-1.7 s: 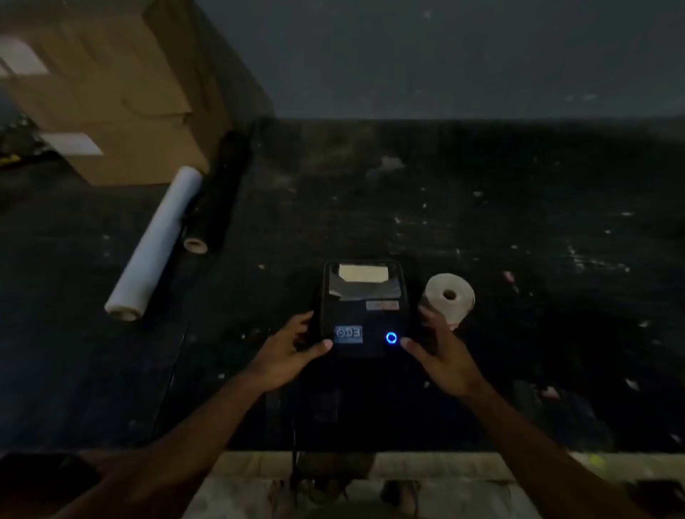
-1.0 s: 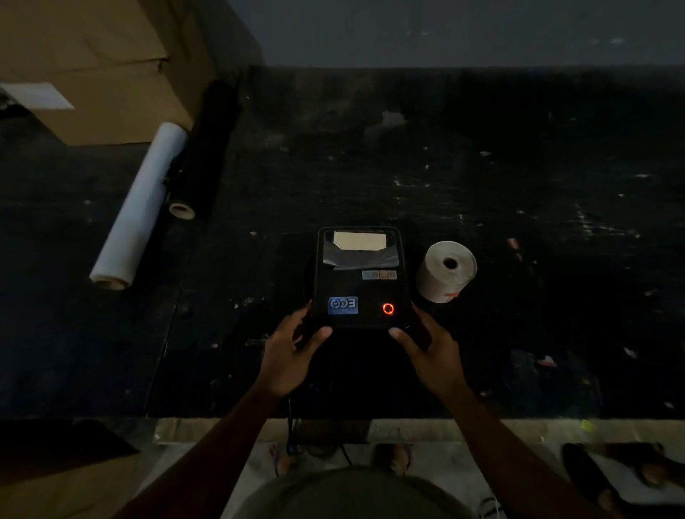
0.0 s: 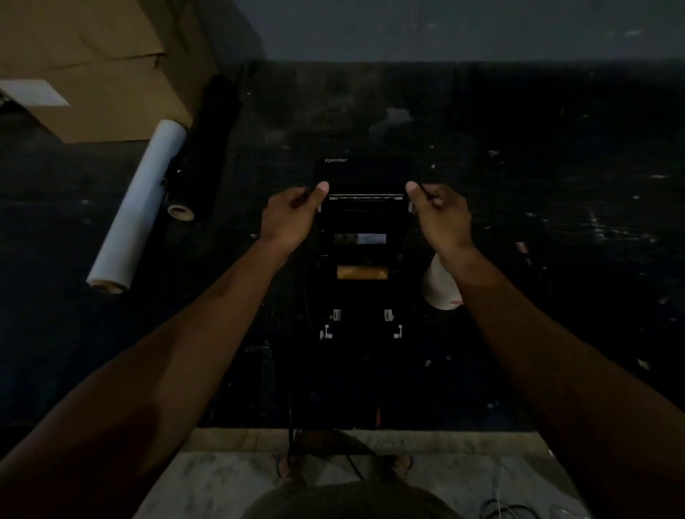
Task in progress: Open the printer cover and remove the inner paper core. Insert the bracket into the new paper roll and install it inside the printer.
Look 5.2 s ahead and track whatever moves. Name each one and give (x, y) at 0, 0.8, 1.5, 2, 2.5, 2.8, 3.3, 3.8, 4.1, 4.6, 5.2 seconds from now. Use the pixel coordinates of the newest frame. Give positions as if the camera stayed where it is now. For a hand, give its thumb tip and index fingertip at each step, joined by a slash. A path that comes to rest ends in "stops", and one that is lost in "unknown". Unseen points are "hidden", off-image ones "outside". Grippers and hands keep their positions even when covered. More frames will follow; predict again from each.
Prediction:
brown cardboard core: (362, 273) (365, 267) (390, 315) (444, 329) (468, 354) (464, 323) (470, 364) (476, 350) (470, 351) stops
white label paper roll: (441, 285) (441, 285) (441, 285) (441, 285) (441, 285) (441, 285) (441, 285) (441, 285) (463, 275) (456, 277) (454, 292)
black plastic spindle: hidden hidden hidden (479, 341) (507, 374) (547, 369) (531, 353) hidden hidden hidden hidden
black plastic roll guide plate: hidden (394, 268) (435, 304) (491, 348) hidden hidden hidden hidden hidden hidden hidden
black plastic roll guide plate: hidden (337, 264) hidden hidden (449, 322) (444, 292) (455, 336) (460, 332) hidden hidden hidden
left hand: (326, 181)/(326, 200) (337, 274)/(335, 258) (361, 313)/(359, 312) (416, 317)/(410, 317) (452, 333)/(440, 329) (447, 306)/(435, 303) (476, 341)/(456, 340) (475, 334)/(462, 326) (488, 300)/(462, 271) (470, 301)/(454, 273) (466, 292)/(440, 289)
right hand: (409, 182)/(409, 197) (394, 277)/(394, 259) (439, 317)/(438, 322) (484, 354)/(492, 345) (512, 372)/(506, 369) (583, 379)/(574, 380) (524, 358)/(533, 354) (512, 363)/(523, 358) (511, 364)/(521, 360) (510, 362)/(525, 358) (472, 306)/(479, 300)

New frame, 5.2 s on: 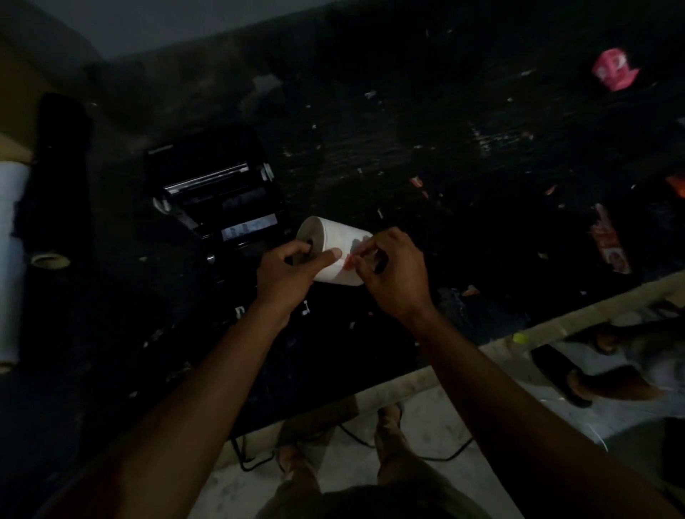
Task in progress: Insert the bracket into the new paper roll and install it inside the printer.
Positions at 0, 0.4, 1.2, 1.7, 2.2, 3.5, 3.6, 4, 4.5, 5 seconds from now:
white label paper roll: (335, 251) (310, 262) (295, 295) (276, 287) (268, 296) (269, 309) (267, 308) (263, 304) (259, 311) (316, 283)
black plastic spindle: hidden hidden (429, 282) (364, 264) (311, 288) (313, 299) (312, 297) (307, 294) (313, 299) (352, 246)
black plastic roll guide plate: hidden hidden hidden hidden hidden (416, 281) (416, 276) (341, 289) (298, 293) hidden
small red tape piece: (351, 261) (392, 292) (381, 307) stops
left hand: (341, 249)/(324, 253) (302, 265)/(294, 269) (269, 305)/(272, 300) (243, 303)/(256, 291) (238, 307)/(247, 294) (231, 329)/(250, 304) (234, 321)/(249, 303) (222, 316)/(239, 303) (222, 318)/(236, 305) (292, 289)/(277, 287)
right hand: (352, 260)/(359, 252) (391, 288)/(403, 297) (423, 292)/(437, 289) (391, 292)/(394, 275) (369, 285)/(358, 260) (407, 291)/(414, 277) (401, 283)/(414, 273) (329, 295)/(339, 269) (305, 317)/(310, 295) (341, 278)/(340, 283)

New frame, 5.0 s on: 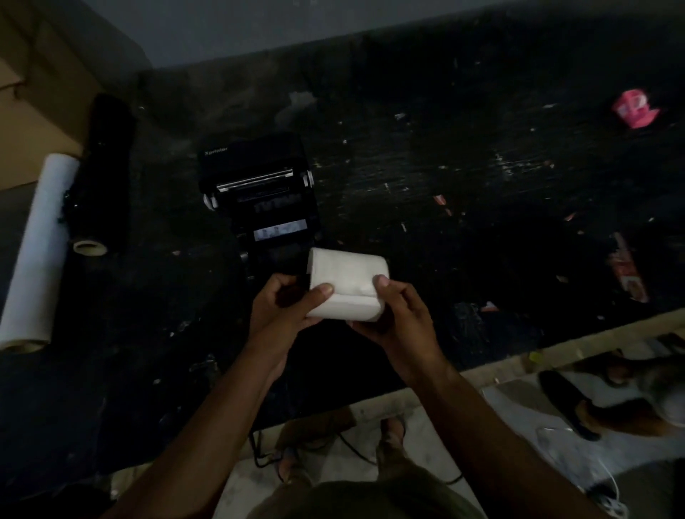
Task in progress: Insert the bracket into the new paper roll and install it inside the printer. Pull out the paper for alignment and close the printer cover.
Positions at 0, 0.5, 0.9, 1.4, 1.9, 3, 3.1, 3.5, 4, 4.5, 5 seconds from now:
white label paper roll: (348, 285) (455, 223) (472, 233) (473, 262) (450, 273) (278, 284) (260, 288) (235, 285) (279, 248) (279, 253) (281, 258)
black plastic spindle: (385, 252) (423, 207) (438, 217) (437, 248) (419, 260) hidden hidden hidden hidden hidden hidden
black plastic roll guide plate: hidden hidden hidden hidden hidden (312, 267) (293, 269) (270, 268) (310, 241) hidden hidden
black plastic roll guide plate: hidden hidden hidden (389, 270) (396, 241) hidden hidden hidden (247, 257) hidden hidden
left hand: (329, 287)/(312, 285) (389, 263)/(386, 259) (396, 285)/(381, 264) (396, 280)/(386, 271) (403, 253)/(400, 222) (252, 307)/(259, 300) (239, 318)/(242, 305) (220, 315)/(217, 302) (261, 265)/(246, 254) (264, 274)/(251, 262) (267, 279)/(252, 267)
right hand: (375, 280)/(371, 286) (502, 227)/(475, 222) (518, 242)/(491, 235) (517, 270)/(490, 261) (494, 276)/(462, 272) (282, 287)/(312, 255) (264, 292)/(288, 257) (256, 284)/(267, 256) (302, 253)/(309, 238) (301, 258)/(308, 242) (306, 263)/(310, 248)

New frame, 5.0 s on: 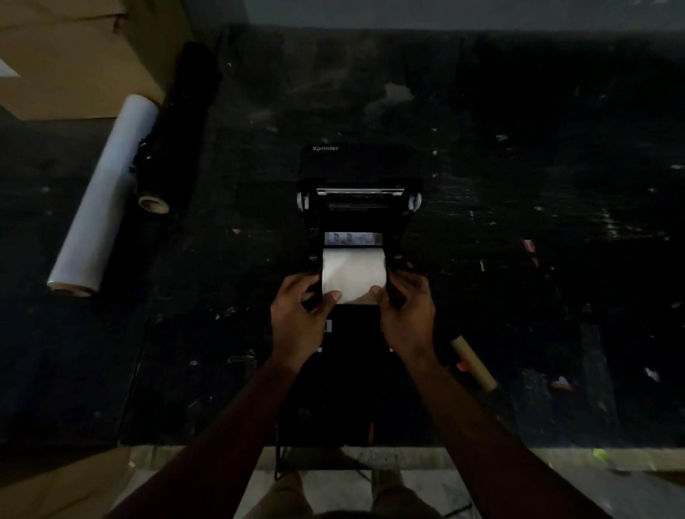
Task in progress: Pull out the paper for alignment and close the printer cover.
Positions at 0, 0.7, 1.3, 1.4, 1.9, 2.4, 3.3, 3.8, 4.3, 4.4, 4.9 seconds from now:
left hand: (335, 294)/(321, 276) (334, 301)/(323, 299) (332, 300)/(322, 301) (332, 299)/(324, 302) (330, 303)/(323, 303) (331, 314)/(323, 309) (332, 313)/(323, 308) (332, 314)/(317, 320) (340, 351)/(345, 328) (341, 350)/(345, 337) (341, 338)/(347, 336)
right hand: (381, 288)/(388, 272) (381, 296)/(382, 295) (376, 292)/(385, 296) (377, 292)/(385, 298) (377, 304)/(385, 305) (374, 313)/(384, 306) (383, 318)/(391, 311) (367, 350)/(371, 338) (370, 353)/(375, 351) (369, 354)/(374, 350) (385, 345)/(373, 337)

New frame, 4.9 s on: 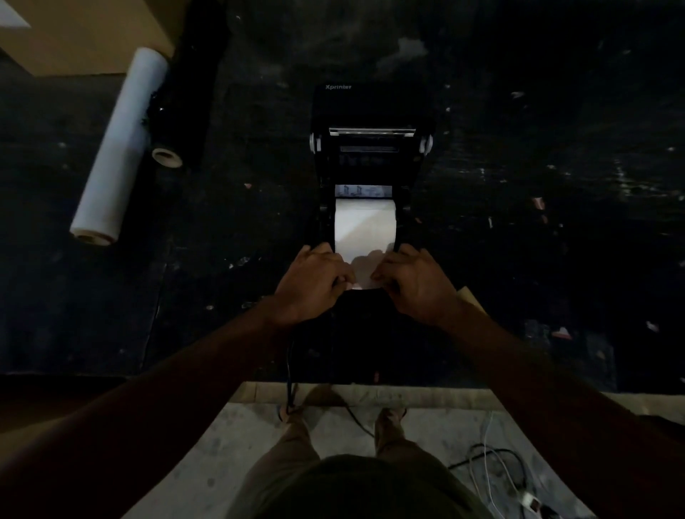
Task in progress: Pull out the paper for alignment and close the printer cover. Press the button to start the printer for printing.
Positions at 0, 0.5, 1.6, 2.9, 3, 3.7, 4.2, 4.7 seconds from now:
black label printer lid: (371, 132) (371, 132) (371, 132) (367, 237) stops
left hand: (350, 282)/(356, 280) (350, 283)/(355, 280) (343, 296)/(347, 281) (325, 293)/(310, 255) stops
right hand: (392, 290)/(381, 283) (387, 295)/(386, 284) (391, 299)/(387, 288) (408, 294)/(429, 259) (407, 297)/(426, 261) stops

